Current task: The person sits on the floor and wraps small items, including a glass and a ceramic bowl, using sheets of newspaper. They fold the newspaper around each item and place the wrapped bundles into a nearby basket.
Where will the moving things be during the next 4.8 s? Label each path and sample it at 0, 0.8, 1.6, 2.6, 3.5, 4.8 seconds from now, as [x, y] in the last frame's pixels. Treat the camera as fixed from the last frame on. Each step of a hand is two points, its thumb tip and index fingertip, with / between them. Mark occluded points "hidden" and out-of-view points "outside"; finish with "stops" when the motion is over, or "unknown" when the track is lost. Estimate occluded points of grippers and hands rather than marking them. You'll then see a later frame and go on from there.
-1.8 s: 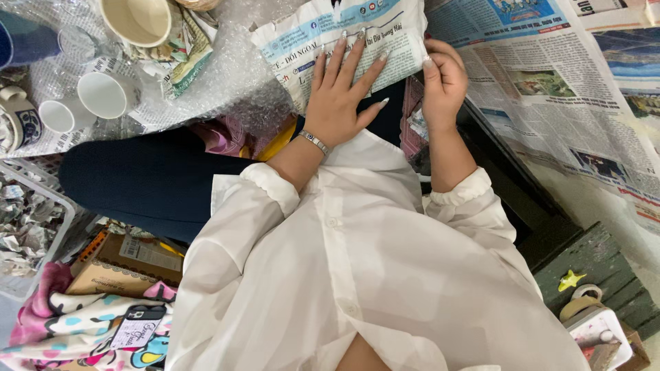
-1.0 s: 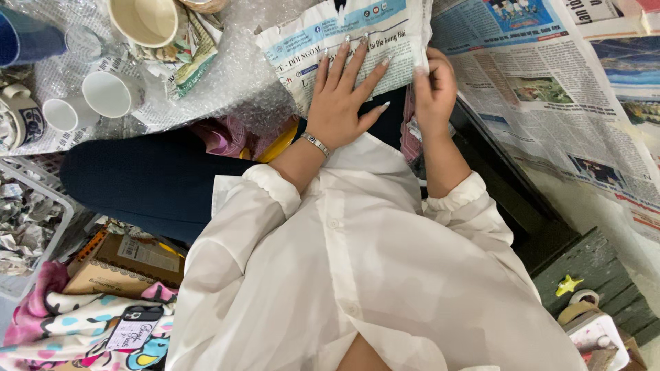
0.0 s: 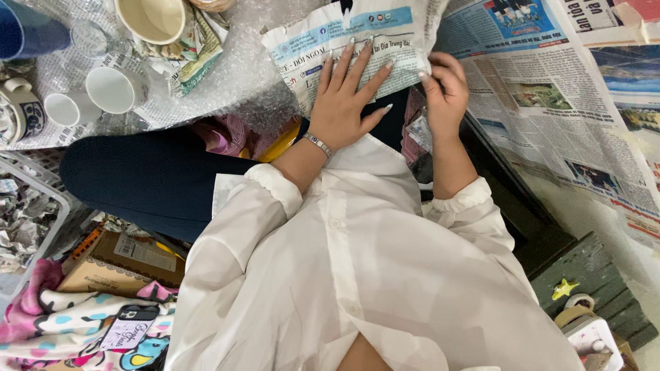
newspaper sheet with blue stripe: [355, 49] [354, 45] [355, 44] [334, 34] [295, 108] [223, 104]
left hand: [385, 109]/[389, 66] [384, 108]/[387, 64] [384, 108]/[387, 65] [220, 118]/[230, 111] [243, 127]/[245, 107] [234, 120]/[250, 119]
right hand: [421, 75]/[423, 70] [426, 75]/[422, 68] [438, 70]/[431, 71] [389, 36]/[411, 2] [326, 89]/[323, 65] [238, 185]/[208, 160]

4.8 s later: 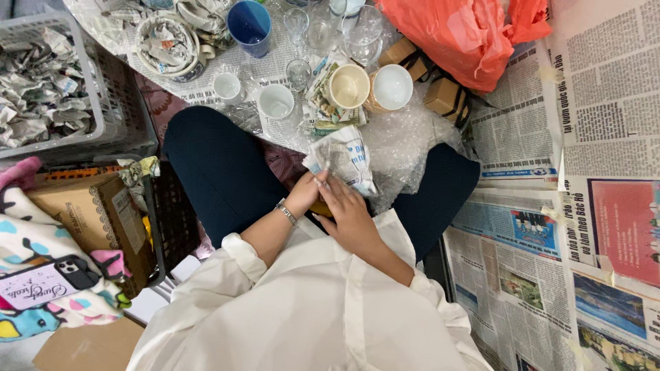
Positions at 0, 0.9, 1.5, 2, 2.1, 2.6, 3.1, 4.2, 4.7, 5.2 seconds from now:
newspaper sheet with blue stripe: [342, 160] [339, 168] [327, 160] [337, 171] [332, 171] [355, 163] [368, 159] [418, 189] [429, 185] [421, 186]
left hand: [326, 171]/[333, 178] [329, 179]/[332, 172] [307, 168]/[316, 169] [319, 181]/[326, 180] [318, 179]/[326, 183] [331, 188]/[332, 173] [333, 178]/[335, 162] [344, 196]/[345, 167] [343, 195]/[345, 167] [358, 214]/[357, 207]
right hand: [321, 215]/[322, 186] [369, 183]/[367, 169] [341, 202]/[365, 171] [378, 181]/[374, 160] [363, 200]/[368, 160] [383, 171]/[375, 164] [400, 170]/[387, 156] [433, 221]/[436, 213] [446, 205]/[473, 194] [439, 206]/[444, 187]

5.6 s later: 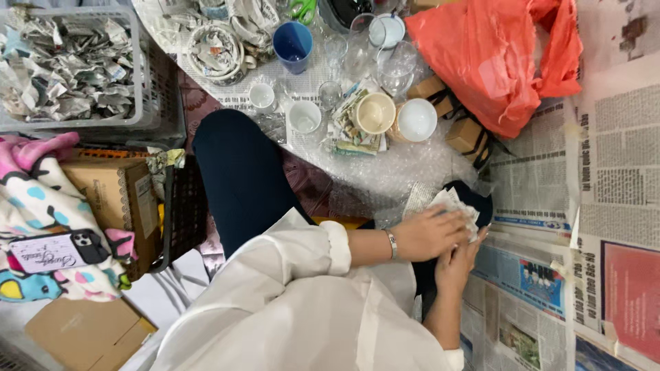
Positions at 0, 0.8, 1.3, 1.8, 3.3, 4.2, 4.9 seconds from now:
newspaper sheet with blue stripe: [441, 211] [452, 219] [452, 224] [472, 238] [367, 172] [376, 175] [414, 227]
left hand: [449, 248]/[466, 233] [440, 244]/[458, 216] [440, 250]/[461, 228] [433, 257]/[464, 262] [356, 200]/[364, 175] [358, 210]/[368, 180] [389, 225]/[402, 226]
right hand: [448, 238]/[466, 221] [471, 238]/[487, 232] [469, 250]/[483, 248] [470, 273]/[482, 270] [383, 200]/[385, 176] [369, 217]/[376, 198] [432, 263]/[430, 247]

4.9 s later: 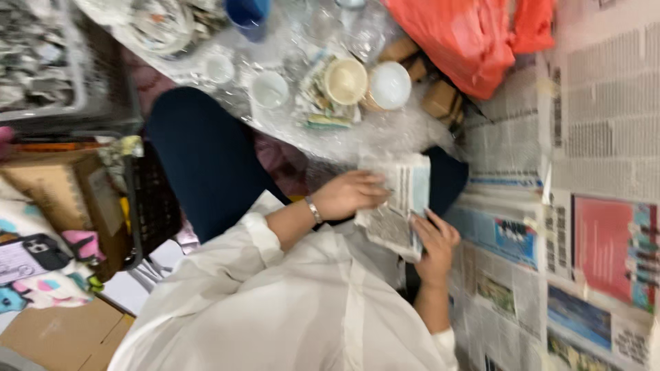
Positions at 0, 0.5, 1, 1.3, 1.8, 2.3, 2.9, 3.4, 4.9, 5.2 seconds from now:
newspaper sheet with blue stripe: [395, 201] [409, 195] [408, 193] [407, 191] [419, 183] [422, 187] [345, 162] [321, 169] [326, 182] [340, 168]
left hand: [370, 202]/[383, 202] [370, 208]/[393, 205] [378, 196]/[381, 194] [383, 195]/[382, 188] [416, 215]/[427, 183] [407, 216]/[415, 174] [327, 160]/[315, 97] [291, 153]/[288, 146] [317, 191]/[318, 155] [319, 170]/[324, 155]
right hand: [417, 235]/[413, 219] [423, 228]/[424, 219] [432, 213]/[433, 209] [436, 195]/[437, 194] [440, 186]/[463, 178] [434, 209]/[446, 211] [388, 138]/[386, 138] [382, 130]/[372, 127] [350, 174]/[346, 155] [362, 158]/[362, 150]

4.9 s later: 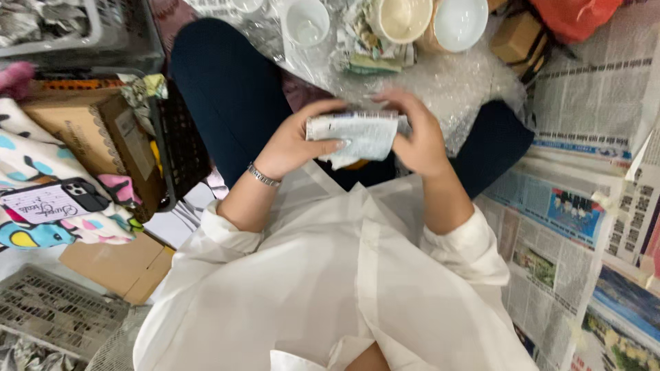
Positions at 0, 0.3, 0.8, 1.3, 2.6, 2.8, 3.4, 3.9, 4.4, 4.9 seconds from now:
newspaper sheet with blue stripe: [354, 136] [370, 118] [377, 127] [362, 133] [369, 138] [376, 140] [345, 110] [410, 70] hidden hidden
left hand: [342, 145]/[346, 103] [345, 120]/[352, 102] [357, 131]/[356, 111] [336, 105]/[355, 90] [364, 142]/[364, 118] [370, 148]/[360, 123] [328, 109]/[333, 112] [329, 109]/[336, 90] [332, 104]/[340, 93] [343, 125]/[343, 118]
right hand: [383, 128]/[381, 104] [397, 108]/[398, 99] [395, 130]/[408, 94] [371, 135]/[372, 110] [379, 137]/[378, 129] [383, 138]/[382, 128] [365, 139]/[379, 82] [394, 118]/[401, 110] [350, 52]/[359, 32] [345, 137]/[347, 130]

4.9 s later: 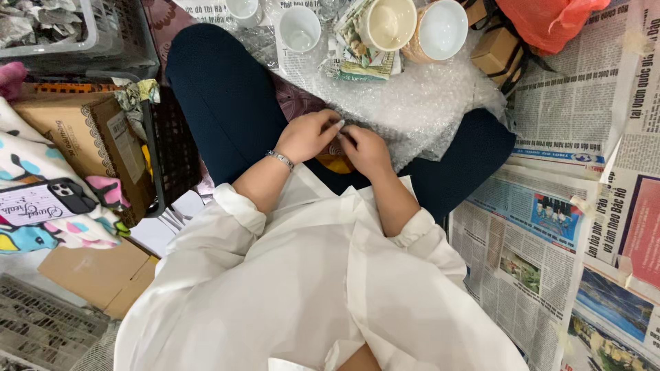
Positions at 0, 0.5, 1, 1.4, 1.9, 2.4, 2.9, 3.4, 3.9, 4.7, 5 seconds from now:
round newspaper-wrapped item: hidden hidden outside outside outside [352, 130] [350, 128] [347, 126] [348, 127] [354, 124] [356, 122]
left hand: [339, 127]/[339, 120] [322, 112]/[325, 103] outside outside outside [338, 123]/[342, 106] [334, 120]/[344, 101] [332, 115]/[341, 100] [334, 114]/[342, 101] [333, 114]/[343, 103] [329, 111]/[343, 100]
right hand: [341, 139]/[343, 133] [341, 137]/[341, 130] [337, 145]/[336, 135] [335, 145]/[335, 137] [337, 140]/[331, 128] [376, 122]/[362, 114] [359, 131]/[369, 107] [347, 140]/[363, 111] [349, 135]/[363, 112] [350, 138]/[381, 114] [358, 133]/[370, 125]

